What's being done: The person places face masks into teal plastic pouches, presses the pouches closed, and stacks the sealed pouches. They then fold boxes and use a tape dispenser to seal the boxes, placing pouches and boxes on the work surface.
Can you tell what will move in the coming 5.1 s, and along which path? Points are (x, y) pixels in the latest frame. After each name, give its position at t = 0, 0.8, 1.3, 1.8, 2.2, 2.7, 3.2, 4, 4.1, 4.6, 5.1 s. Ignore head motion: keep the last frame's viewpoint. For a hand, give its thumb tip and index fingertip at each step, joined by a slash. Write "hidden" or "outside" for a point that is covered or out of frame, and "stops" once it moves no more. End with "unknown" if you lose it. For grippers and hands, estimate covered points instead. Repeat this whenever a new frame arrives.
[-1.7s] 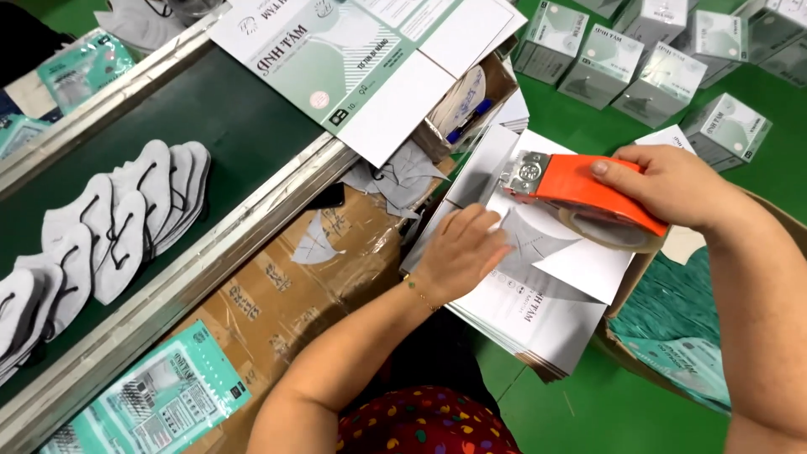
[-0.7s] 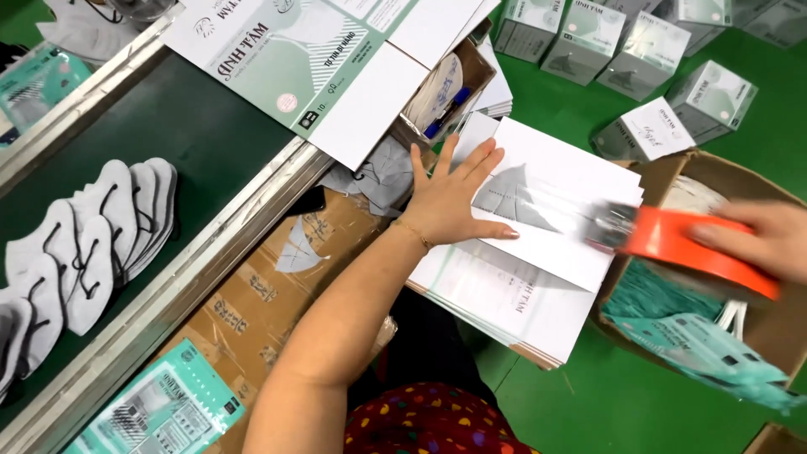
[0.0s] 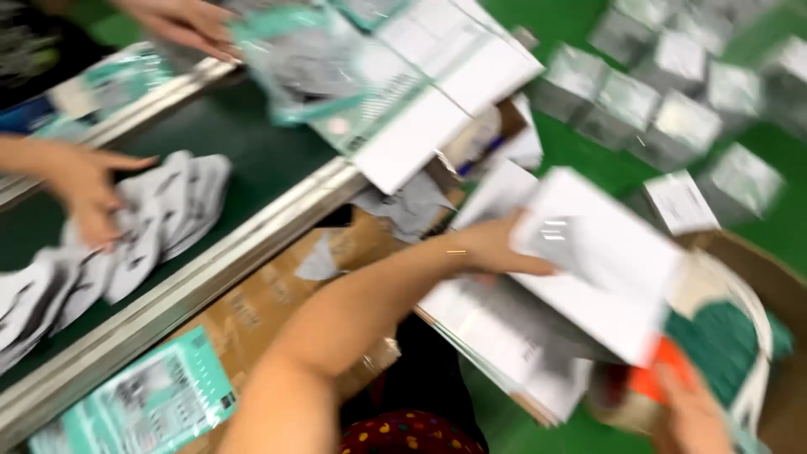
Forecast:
stack of grey face masks: (28, 303) outside (229, 408) (295, 370) (252, 401) (300, 370) (214, 416) (263, 380) (260, 398) (247, 409) hidden
teal plastic pouch: hidden hidden hidden hidden hidden (121, 441) (111, 443) (157, 442) outside outside outside
left hand: (560, 258)/(544, 204) (14, 396)/outside (256, 442)/(216, 378) (78, 382)/(66, 385) (208, 417)/(214, 382) (207, 406)/(190, 385) (171, 421)/(172, 416) (222, 424)/(218, 428) (239, 427)/(235, 431) (203, 413)/(207, 413) (203, 434)/(203, 425)

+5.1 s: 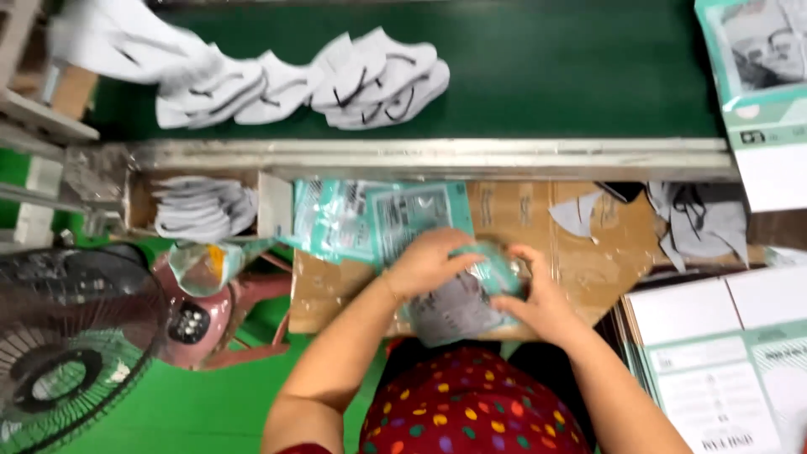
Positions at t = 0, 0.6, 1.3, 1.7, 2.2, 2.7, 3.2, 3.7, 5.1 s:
stack of grey face masks: (381, 82) (381, 82) (559, 258) (521, 289) (528, 273) (517, 304) (529, 275) (545, 258) hidden
teal plastic pouch: (464, 296) (482, 277) (590, 213) stops
teal plastic pouch: hidden hidden (411, 215) (411, 215) (411, 215) (410, 198) (408, 213) (472, 262) (507, 275)
left hand: (480, 257)/(476, 250) (481, 241)/(474, 233) (454, 155)/(466, 136) (476, 305)/(508, 261) (489, 286)/(499, 232) (453, 215)/(442, 197) (445, 214)/(440, 208) (498, 243)/(489, 240) (488, 229)/(485, 217)
right hand: (496, 289)/(509, 251) (523, 269)/(521, 266) (573, 251)/(558, 231) (524, 291)/(549, 237) (510, 301)/(535, 250) (517, 282)/(526, 254) (515, 288)/(517, 270) (501, 282)/(502, 270) (550, 265)/(545, 265)

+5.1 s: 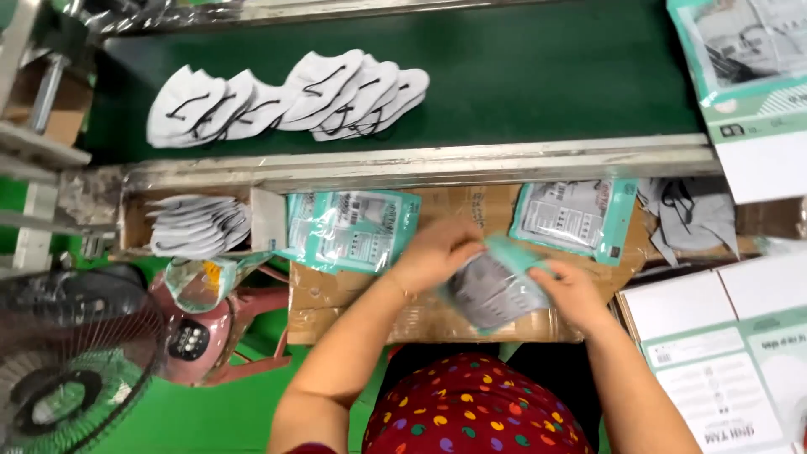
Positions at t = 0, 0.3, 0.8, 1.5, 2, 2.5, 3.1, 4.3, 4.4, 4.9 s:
stack of grey face masks: (356, 95) (355, 105) (531, 257) (484, 284) (497, 290) (474, 267) (480, 301) hidden hidden hidden
teal plastic pouch: (494, 285) (573, 228) stops
teal plastic pouch: hidden hidden hidden (358, 238) (364, 228) (405, 238) (425, 320) (461, 321) stops
left hand: (473, 241)/(470, 230) (390, 133)/(341, 75) (428, 204)/(422, 167) (461, 312)/(463, 247) (400, 249)/(395, 229) (428, 262)/(427, 257) (446, 262)/(447, 260) (471, 290)/(468, 286) (477, 295)/(473, 290) (475, 283)/(472, 278)
right hand: (539, 274)/(534, 274) (616, 236)/(605, 240) (520, 272)/(519, 253) (479, 307)/(498, 257) (482, 302)/(483, 269) (466, 294)/(464, 275) (469, 317)/(467, 294) (491, 304)/(495, 283) (486, 302)/(486, 293) (489, 302)/(488, 295)

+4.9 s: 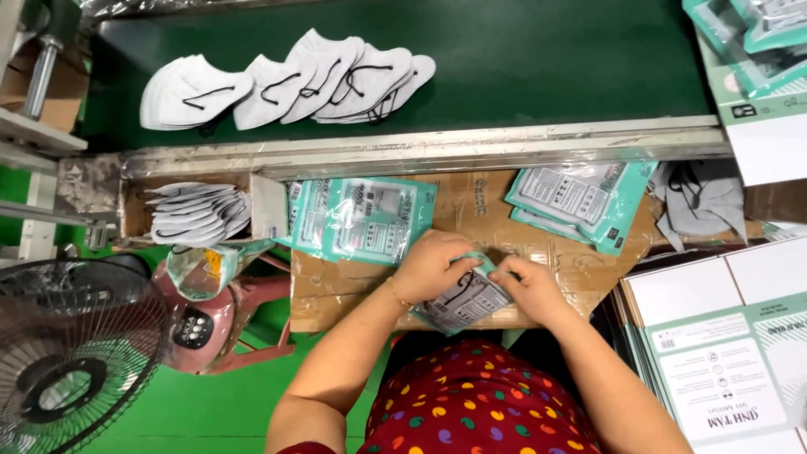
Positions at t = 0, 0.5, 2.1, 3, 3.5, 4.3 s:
stack of grey face masks: (353, 82) (342, 81) (465, 308) (472, 266) hidden hidden
teal plastic pouch: (464, 296) (533, 221) (521, 223) (521, 223) (521, 223) hidden
teal plastic pouch: (378, 221) (378, 221) (371, 222) (444, 291) (453, 300) (538, 217)
left hand: (476, 264)/(473, 259) (381, 119)/(332, 59) (409, 225)/(403, 219) (454, 243)/(451, 246) (462, 266)/(458, 261) (468, 224)/(452, 199)
right hand: (491, 283)/(489, 276) (565, 242)/(571, 231) (476, 298)/(469, 265) (479, 297)/(485, 294) (481, 290)/(487, 261) outside

